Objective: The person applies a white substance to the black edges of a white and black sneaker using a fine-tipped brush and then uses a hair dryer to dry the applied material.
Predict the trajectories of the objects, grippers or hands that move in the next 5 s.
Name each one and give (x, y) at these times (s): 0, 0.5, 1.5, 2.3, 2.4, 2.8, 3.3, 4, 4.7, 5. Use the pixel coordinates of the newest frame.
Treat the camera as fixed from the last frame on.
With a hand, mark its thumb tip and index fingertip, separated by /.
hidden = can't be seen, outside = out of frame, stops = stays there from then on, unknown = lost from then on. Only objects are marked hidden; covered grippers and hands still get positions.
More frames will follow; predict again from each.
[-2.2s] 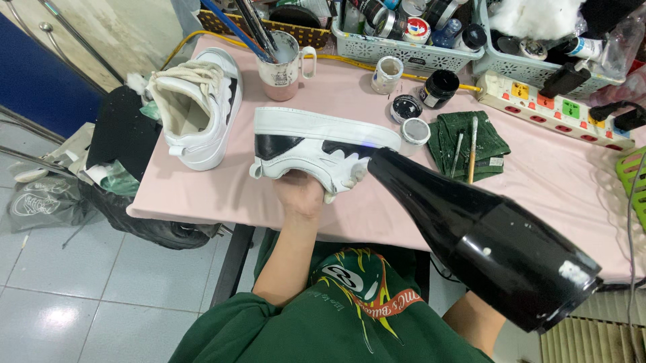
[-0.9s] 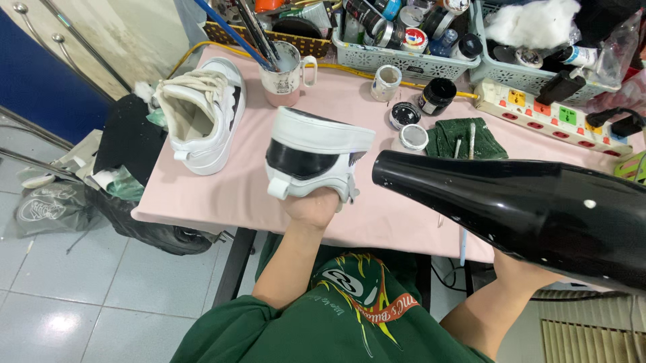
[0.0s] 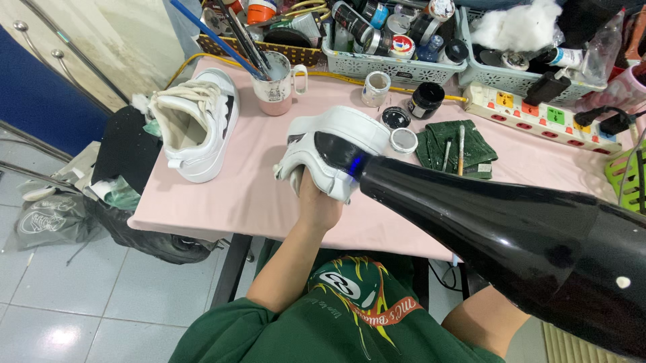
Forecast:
white and black sneaker: (333, 151) (307, 141) (310, 153) (331, 157) (331, 156) (305, 152) (277, 154) (316, 159) (323, 157) (319, 153)
black hair dryer: (545, 247) (556, 239) (556, 223) (545, 229) (546, 230) (551, 230) (539, 218) (548, 217) (547, 221) (526, 223)
left hand: (319, 161)/(332, 141) (340, 177)/(339, 158) (318, 170)/(316, 146) (309, 168)/(329, 152) (308, 171)/(326, 153) (322, 175)/(317, 152) (343, 191)/(342, 184) (310, 182)/(317, 156) (287, 162)/(308, 146) (278, 160)/(298, 143)
right hand: (524, 226)/(615, 237) (543, 220)/(631, 233) (515, 230)/(593, 239) (509, 231)/(572, 238) (506, 232)/(562, 238) (517, 231)/(588, 236) (529, 224)/(611, 228) (509, 223)/(590, 234) (504, 224)/(587, 226) (491, 231)/(572, 233)

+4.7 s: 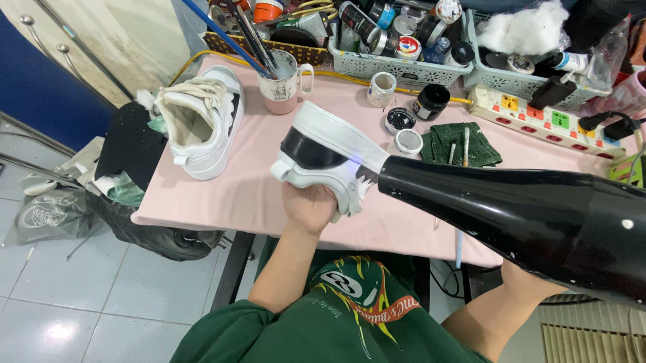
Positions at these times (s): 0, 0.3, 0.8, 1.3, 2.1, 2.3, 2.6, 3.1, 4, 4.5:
black hair dryer: (550, 224) (529, 226) (531, 219) (522, 212) (527, 210) (524, 210) (521, 208) (517, 211) (528, 217) (514, 256)
left hand: (292, 161)/(313, 145) (283, 159)/(303, 142) (284, 162)/(301, 147) (284, 164)/(302, 149) (274, 166)/(291, 147) (273, 166)/(292, 147) (273, 166)/(292, 148) (280, 167)/(296, 151) (270, 170)/(297, 147) (269, 169)/(298, 146)
right hand: (506, 226)/(590, 229) (494, 232)/(575, 235) (498, 226)/(571, 228) (491, 220)/(559, 224) (492, 223)/(571, 221) (493, 224)/(560, 216) (487, 223)/(547, 210) (503, 219)/(568, 216) (493, 224)/(578, 233) (496, 223)/(569, 226)

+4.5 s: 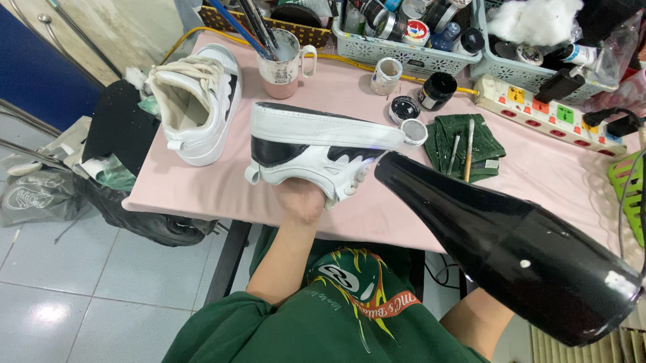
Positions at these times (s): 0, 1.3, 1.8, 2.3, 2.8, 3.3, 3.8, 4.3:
white and black sneaker: (321, 149) (317, 142) (337, 127) (328, 125) (335, 117) (338, 126) (337, 145) (339, 147)
black hair dryer: (520, 252) (541, 167) (567, 176) (580, 203) (581, 188) (579, 154) (579, 106) (560, 145)
left hand: (268, 158)/(299, 134) (274, 148)/(292, 130) (305, 130)/(330, 116) (344, 180)/(349, 160) (328, 193)/(323, 174) (306, 187)/(314, 172) (333, 156)/(330, 152) (335, 135)/(333, 149)
right hand: (503, 218)/(580, 224) (510, 195)/(549, 187) (543, 190)/(621, 191) (577, 214)/(628, 206) (552, 180)/(627, 166) (536, 182)/(582, 174) (545, 160)/(560, 167) (544, 172)/(556, 177)

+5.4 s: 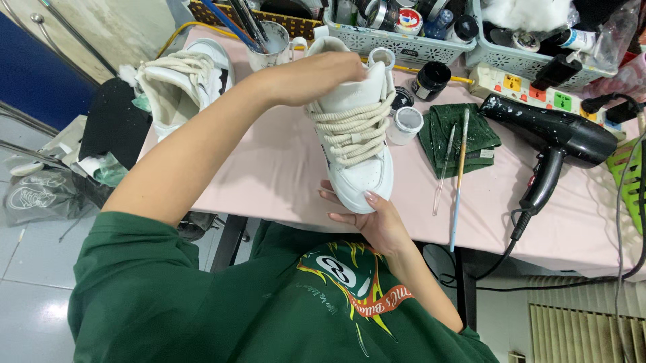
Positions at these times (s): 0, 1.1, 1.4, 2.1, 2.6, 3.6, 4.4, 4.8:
white and black sneaker: (351, 131) (377, 111) (377, 103) (366, 101) (347, 118) (359, 148) (376, 157) (372, 164)
left hand: (360, 75)/(359, 85) (381, 115)/(368, 38) (368, 161)/(351, 48) (349, 157)/(323, 101) (330, 126)/(330, 118) (354, 121)/(356, 127) (376, 160)/(348, 154) (394, 174)/(379, 158)
right hand: (365, 190)/(336, 174) (367, 179)/(361, 154) (356, 187)/(356, 163) (351, 190)/(360, 170) (347, 208)/(352, 185) (393, 197)/(408, 151) (361, 197)/(379, 168) (366, 200)/(385, 167)

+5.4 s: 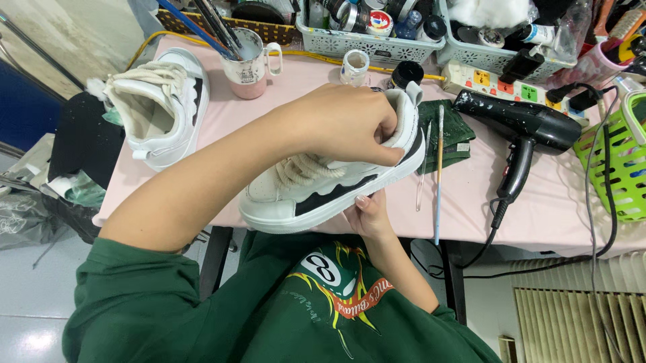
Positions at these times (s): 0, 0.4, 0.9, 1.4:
white and black sneaker: (335, 173) (362, 143) (356, 131) (335, 136)
left hand: (394, 161)/(368, 148) (386, 105)/(366, 136) (358, 126)/(363, 148) (326, 146)/(314, 161)
right hand: (359, 198)/(354, 158) (336, 187)/(352, 151) (326, 169)/(342, 145) (327, 158)/(368, 152)

